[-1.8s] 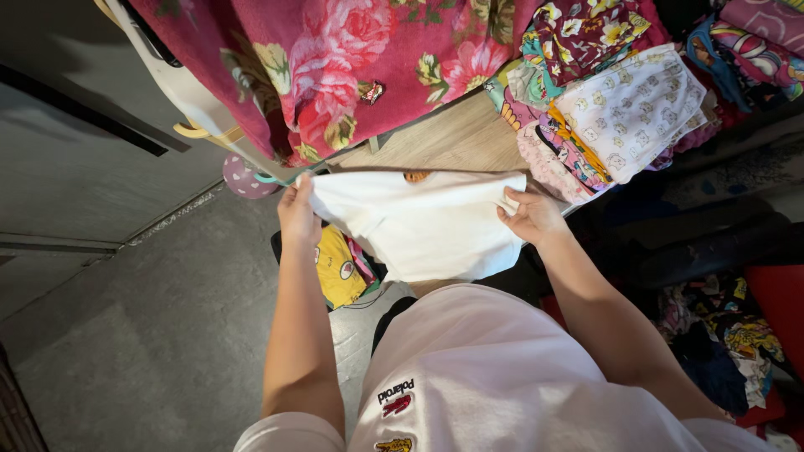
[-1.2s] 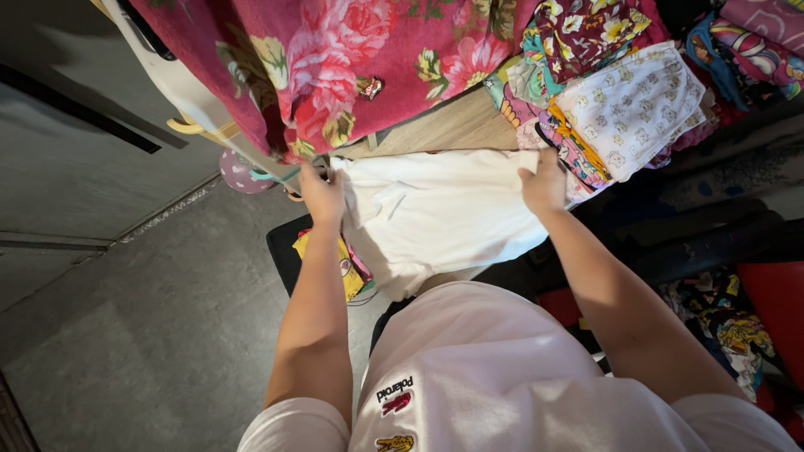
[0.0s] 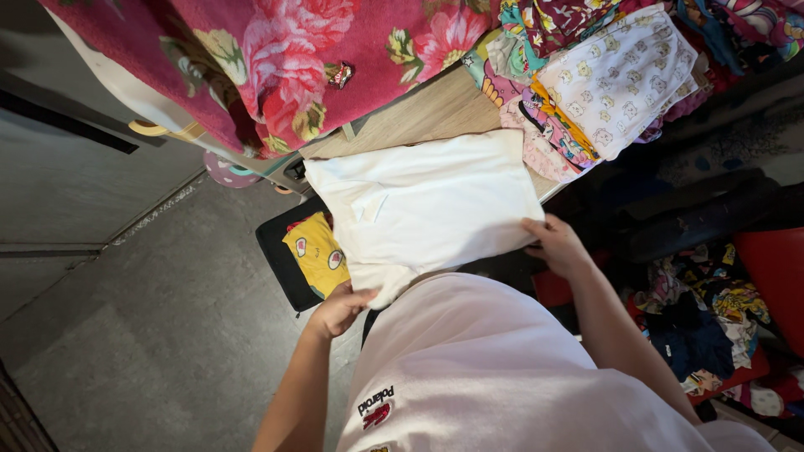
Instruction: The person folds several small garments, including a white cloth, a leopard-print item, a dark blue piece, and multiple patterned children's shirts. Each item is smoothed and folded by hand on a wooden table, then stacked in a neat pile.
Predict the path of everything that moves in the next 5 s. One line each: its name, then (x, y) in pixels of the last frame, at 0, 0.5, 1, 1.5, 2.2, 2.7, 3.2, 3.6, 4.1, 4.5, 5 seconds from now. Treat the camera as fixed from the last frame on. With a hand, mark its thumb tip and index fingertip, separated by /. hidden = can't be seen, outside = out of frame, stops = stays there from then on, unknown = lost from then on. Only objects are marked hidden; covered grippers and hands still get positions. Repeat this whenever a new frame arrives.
white shirt with animal-print graphic: (427, 203) (422, 186) (424, 185) (477, 185) (413, 186) (445, 170) (454, 176) (463, 173) stops
left hand: (378, 287)/(382, 276) (346, 192)/(337, 185) (414, 211)/(398, 169) (467, 189)/(460, 159) (385, 179)/(370, 146) (441, 200)/(436, 161) (442, 185)/(440, 141) (500, 135)/(492, 126) (766, 15)/(733, 73) outside/(801, 4) outside/(784, 4)
right hand: (526, 223)/(529, 222) (543, 174)/(537, 178) (490, 181)/(507, 170) (539, 170)/(544, 142) (431, 193)/(442, 166) (438, 211)/(467, 169) (461, 192)/(492, 156) (645, 168)/(656, 158) (786, 84)/(777, 86) (731, 121)/(728, 118) (721, 111)/(723, 105)

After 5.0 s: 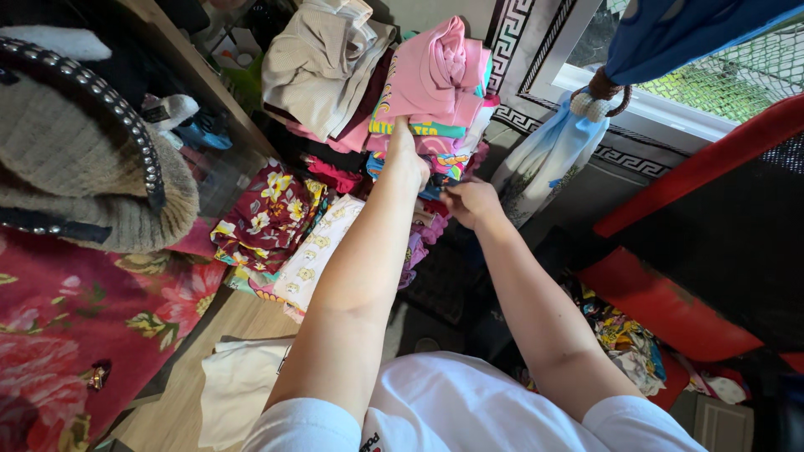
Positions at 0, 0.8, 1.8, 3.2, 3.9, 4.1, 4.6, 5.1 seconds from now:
white shirt with animal-print graphic: (241, 389) (241, 389) (241, 389) (339, 410) (299, 387) (300, 383) (244, 370) (240, 389)
leopard-print garment: hidden (478, 166) (533, 245) (245, 395) (211, 417) (212, 408) (169, 439) outside
pink shirt with yellow lettering: (430, 75) (417, 64) (433, 100) hidden hidden hidden hidden hidden
left hand: (408, 103)/(423, 111) (397, 106)/(412, 102) (469, 178)/(444, 125) (251, 360)/(270, 344) (254, 443)/(209, 401) (258, 403)/(219, 386) outside/(114, 445) outside
right hand: (450, 185)/(450, 179) (504, 163)/(491, 155) (603, 236)/(580, 230) (345, 421)/(338, 380) (304, 390)/(304, 369) (302, 384)/(305, 367) (255, 380)/(253, 355) (247, 398)/(242, 369)

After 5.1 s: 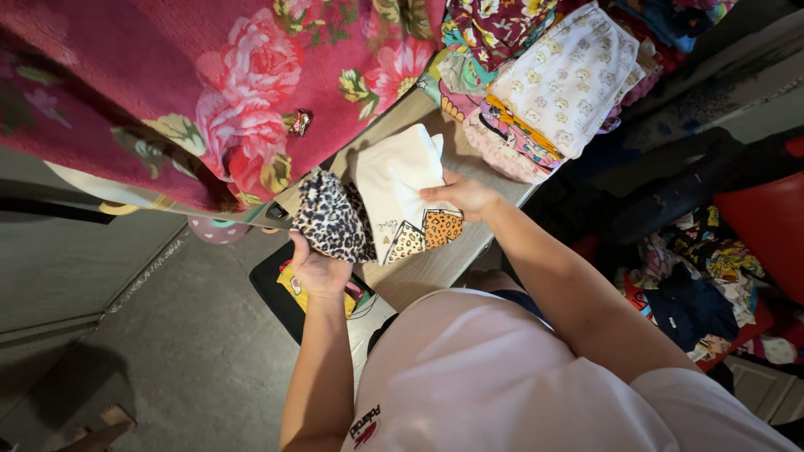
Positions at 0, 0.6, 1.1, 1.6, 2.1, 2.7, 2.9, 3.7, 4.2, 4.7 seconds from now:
white shirt with animal-print graphic: (404, 195) (405, 164) (417, 173) (635, 26) (611, 51) stops
leopard-print garment: (334, 220) (403, 212) (415, 227) (577, 73) (569, 81) (563, 72) stops
dark navy pants: (685, 308) (685, 308) (685, 308) (685, 308) (685, 308) (685, 308) (685, 308) (683, 308) outside outside
left hand: (291, 231)/(314, 204) (413, 218)/(393, 198) (399, 216)/(394, 190) (502, 51)/(499, 15) (605, 108)/(623, 67) (622, 264)/(649, 212) (574, 329)/(597, 298) (645, 325)/(647, 306) (801, 298)/outside (730, 276)/(735, 270)
right hand: (424, 198)/(414, 176) (433, 182)/(448, 184) (443, 211)/(431, 201) (632, 83)/(644, 58) (601, 95)/(612, 80) (589, 299)/(584, 291) (599, 303)/(595, 294) (678, 322)/(654, 312) outside outside

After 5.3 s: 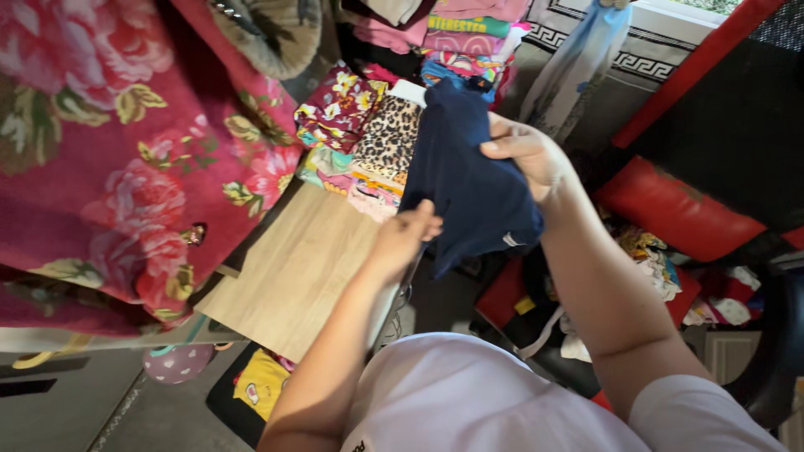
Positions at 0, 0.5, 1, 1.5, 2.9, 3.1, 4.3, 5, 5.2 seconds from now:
dark navy pants: (467, 182) (405, 186) (402, 219) (393, 222) (395, 136) (360, 198) (324, 269) (335, 270) (333, 270)
left hand: (430, 206)/(434, 222) (388, 182)/(386, 174) (370, 235)/(344, 191) (355, 247)/(336, 206) (401, 286)/(455, 224) (242, 314)/(308, 233) (255, 254)/(248, 236) (367, 284)/(339, 250) (367, 295)/(353, 248)
right hand: (484, 150)/(452, 118) (420, 154)/(397, 141) (429, 210)/(430, 152) (474, 196)/(469, 164) outside (460, 116)/(438, 117) (386, 253)/(380, 257) (374, 257)/(373, 253) (371, 251)/(369, 244)

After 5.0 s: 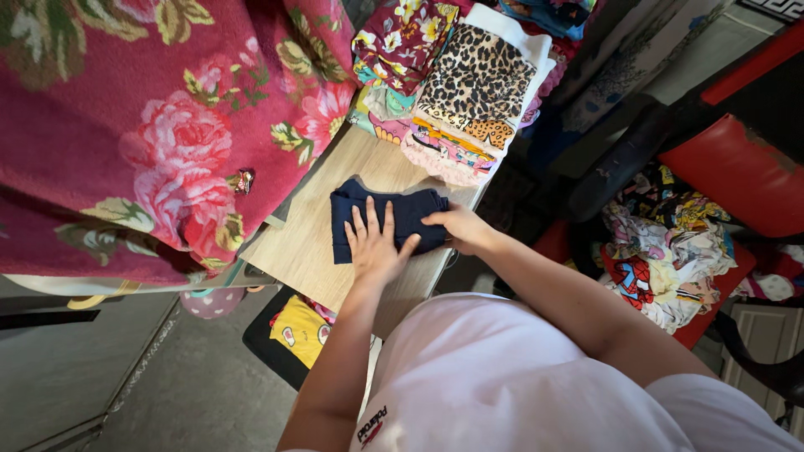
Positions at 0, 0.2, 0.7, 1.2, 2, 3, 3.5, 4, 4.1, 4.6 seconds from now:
dark navy pants: (387, 222) (388, 223) (440, 234) (452, 199) (484, 63) (478, 58) (385, 233) (354, 213) (355, 214) (360, 217)
left hand: (415, 240)/(388, 201) (417, 251)/(407, 201) (413, 239)/(426, 210) (412, 192)/(434, 174) (450, 95)/(430, 62) (463, 69)/(463, 34) (384, 222)/(406, 197) (420, 184)/(379, 153) (420, 183)/(379, 154) (431, 208)/(394, 184)
right hand: (425, 212)/(422, 207) (426, 206)/(421, 197) (482, 228)/(445, 176) (481, 162)/(470, 142) (520, 48)/(526, 47) outside outside outside outside outside

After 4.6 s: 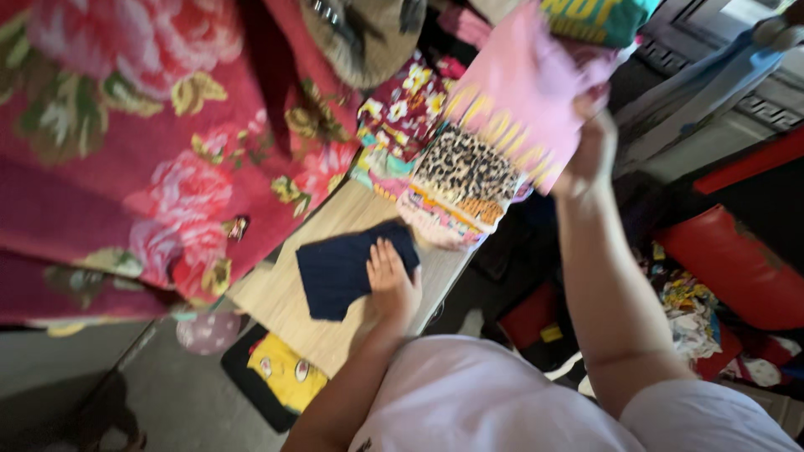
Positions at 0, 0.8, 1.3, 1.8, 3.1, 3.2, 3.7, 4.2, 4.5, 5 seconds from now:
dark navy pants: (349, 270) (256, 278) (355, 267) (357, 268) outside outside outside outside outside outside
pink shirt with yellow lettering: (528, 94) (351, 259) (344, 227) (376, 295) outside outside outside outside outside outside
left hand: (420, 266)/(386, 241) (209, 290)/(233, 258) (415, 285)/(391, 243) (330, 266)/(318, 263) outside outside (569, 28)/(558, 44) (582, 8)/outside (610, 32)/outside (618, 317)/(625, 283)
right hand: (575, 102)/(562, 72) (371, 248)/(370, 240) (405, 220)/(403, 231) (390, 264)/(394, 253) outside outside outside outside (648, 49)/(641, 46) (610, 327)/(601, 321)

